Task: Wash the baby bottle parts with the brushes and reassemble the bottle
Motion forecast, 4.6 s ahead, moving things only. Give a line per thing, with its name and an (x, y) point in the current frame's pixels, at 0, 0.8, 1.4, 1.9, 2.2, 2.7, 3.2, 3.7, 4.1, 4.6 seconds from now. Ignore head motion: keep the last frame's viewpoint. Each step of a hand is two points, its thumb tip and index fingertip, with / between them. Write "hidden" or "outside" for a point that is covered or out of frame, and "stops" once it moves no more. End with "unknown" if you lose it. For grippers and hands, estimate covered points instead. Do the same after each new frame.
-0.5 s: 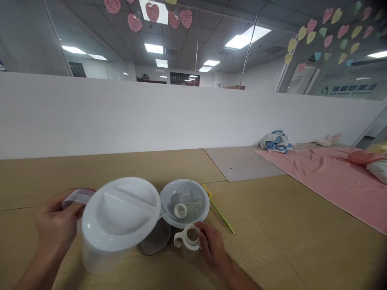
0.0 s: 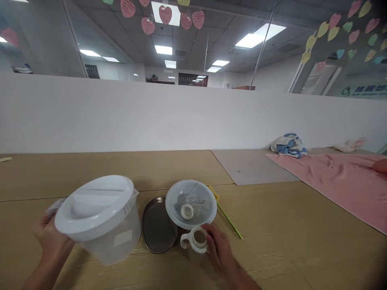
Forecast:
yellow sponge brush with green handle: (223, 211) (217, 203) (222, 197) (218, 203) (214, 205) (213, 203) (211, 205) (210, 205) (210, 205) (213, 201)
clear nipple with weighted straw: hidden hidden (201, 204) (196, 183) (195, 185) (194, 188) (182, 192) (159, 220) (158, 217) (156, 214)
right hand: (206, 235)/(198, 231) (228, 213)/(223, 205) (228, 211)/(224, 204) (223, 219)/(219, 208) (220, 220)/(217, 208) (221, 219)/(217, 207) (220, 218)/(216, 210) (219, 217)/(216, 213) stops

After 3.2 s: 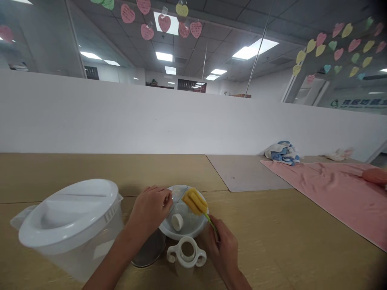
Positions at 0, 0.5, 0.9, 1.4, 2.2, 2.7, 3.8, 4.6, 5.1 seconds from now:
yellow sponge brush with green handle: (204, 212) (202, 212) (202, 211) (205, 208) (193, 221) (192, 220) (199, 209) (196, 218) (200, 212)
clear nipple with weighted straw: (170, 198) (145, 229) (144, 227) stops
clear bottle cap: hidden hidden hidden hidden (184, 213) (145, 222) (151, 235) hidden hidden
white screw collar ring: (177, 222) (177, 222) (177, 222) (177, 222) (177, 222) (177, 222) (177, 222) (167, 215) (172, 215)
left hand: (168, 196)/(167, 205) (146, 210)/(150, 218) (150, 213)/(150, 220) (183, 207)/(184, 201) (177, 204)/(179, 196) (144, 231)/(142, 214) (147, 236)/(152, 223) (173, 211)/(174, 199) (173, 217)/(176, 209)
right hand: (211, 227)/(207, 218) (210, 225)/(207, 221) (211, 225)/(208, 223) (211, 224)/(210, 221) (205, 232)/(200, 221) (205, 233)/(202, 221) (207, 227)/(205, 219) (208, 231)/(204, 221) (210, 230)/(208, 219)

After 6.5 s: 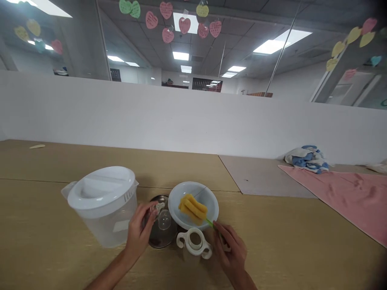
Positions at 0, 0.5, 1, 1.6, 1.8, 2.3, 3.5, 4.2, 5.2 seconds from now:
baby bottle with white handles: (194, 245) (194, 245) (194, 245) (194, 245) (194, 245) (194, 245) (194, 245) (198, 247) (198, 212)
yellow sponge brush with green handle: (204, 218) (204, 215) (203, 216) (210, 212) (214, 208) (213, 212) (207, 216) (217, 209) (213, 217)
white screw collar ring: (193, 207) (193, 207) (193, 207) (193, 207) (194, 205) (189, 195) (162, 223) (161, 229) hidden
small clear silicone nipple: (158, 208) (159, 225) (161, 229) hidden hidden hidden hidden hidden hidden
left hand: (157, 212)/(159, 204) (163, 227)/(163, 222) (165, 230)/(168, 226) (168, 209)/(172, 201) (191, 206)/(193, 205) (188, 200)/(188, 204) (162, 230)/(161, 222) (194, 267)/(194, 231) (199, 217)/(208, 203)
right hand: (216, 234)/(213, 223) (216, 232)/(213, 222) (214, 233)/(211, 224) (218, 228)/(217, 219) (222, 227)/(220, 218) (223, 229)/(220, 219) (218, 232)/(215, 222) (228, 227)/(224, 218) (225, 223)/(214, 223)

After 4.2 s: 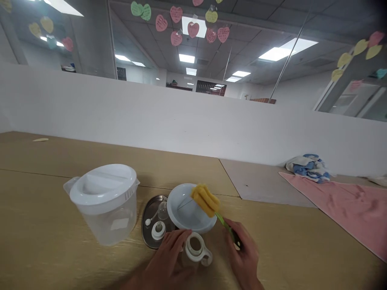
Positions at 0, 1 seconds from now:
baby bottle with white handles: (194, 251) (197, 215)
yellow sponge brush with green handle: (216, 213) (211, 221)
left hand: (189, 271)/(191, 234) (197, 220)/(207, 207)
right hand: (225, 232)/(222, 222) (223, 228)/(212, 227)

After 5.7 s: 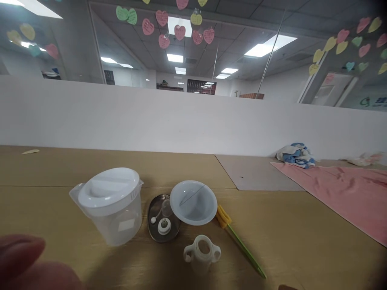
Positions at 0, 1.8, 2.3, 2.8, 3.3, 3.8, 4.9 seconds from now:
clear nipple with weighted straw: (160, 212) hidden (163, 188) (182, 193) (187, 192) (187, 190) (197, 197)
thin wire straw brush: (193, 195) (186, 200) (195, 198) (209, 167) (213, 170) (218, 175) (209, 195)

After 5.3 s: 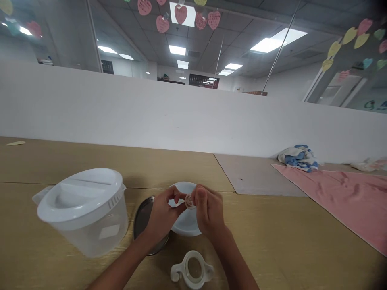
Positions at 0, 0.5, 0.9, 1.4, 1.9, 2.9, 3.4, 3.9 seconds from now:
baby bottle with white handles: (192, 271) (192, 271) (192, 271) (192, 271) (192, 271) (192, 271) (194, 276) (187, 261)
clear nipple with weighted straw: (189, 202) (189, 200) (188, 219) (200, 203) (186, 193) stops
thin wire straw brush: hidden hidden hidden (216, 196) hidden hidden (178, 214) (178, 214)
left hand: (188, 202)/(174, 204) (194, 201)/(198, 197) (195, 202)/(201, 208) (201, 205)/(203, 215) (186, 194)/(190, 193) (184, 201)/(190, 195) outside/(189, 241) (192, 274)/(188, 240)
right hand: (199, 188)/(195, 209) (196, 188)/(196, 206) (191, 183)/(194, 199) (236, 176)/(229, 196) unknown

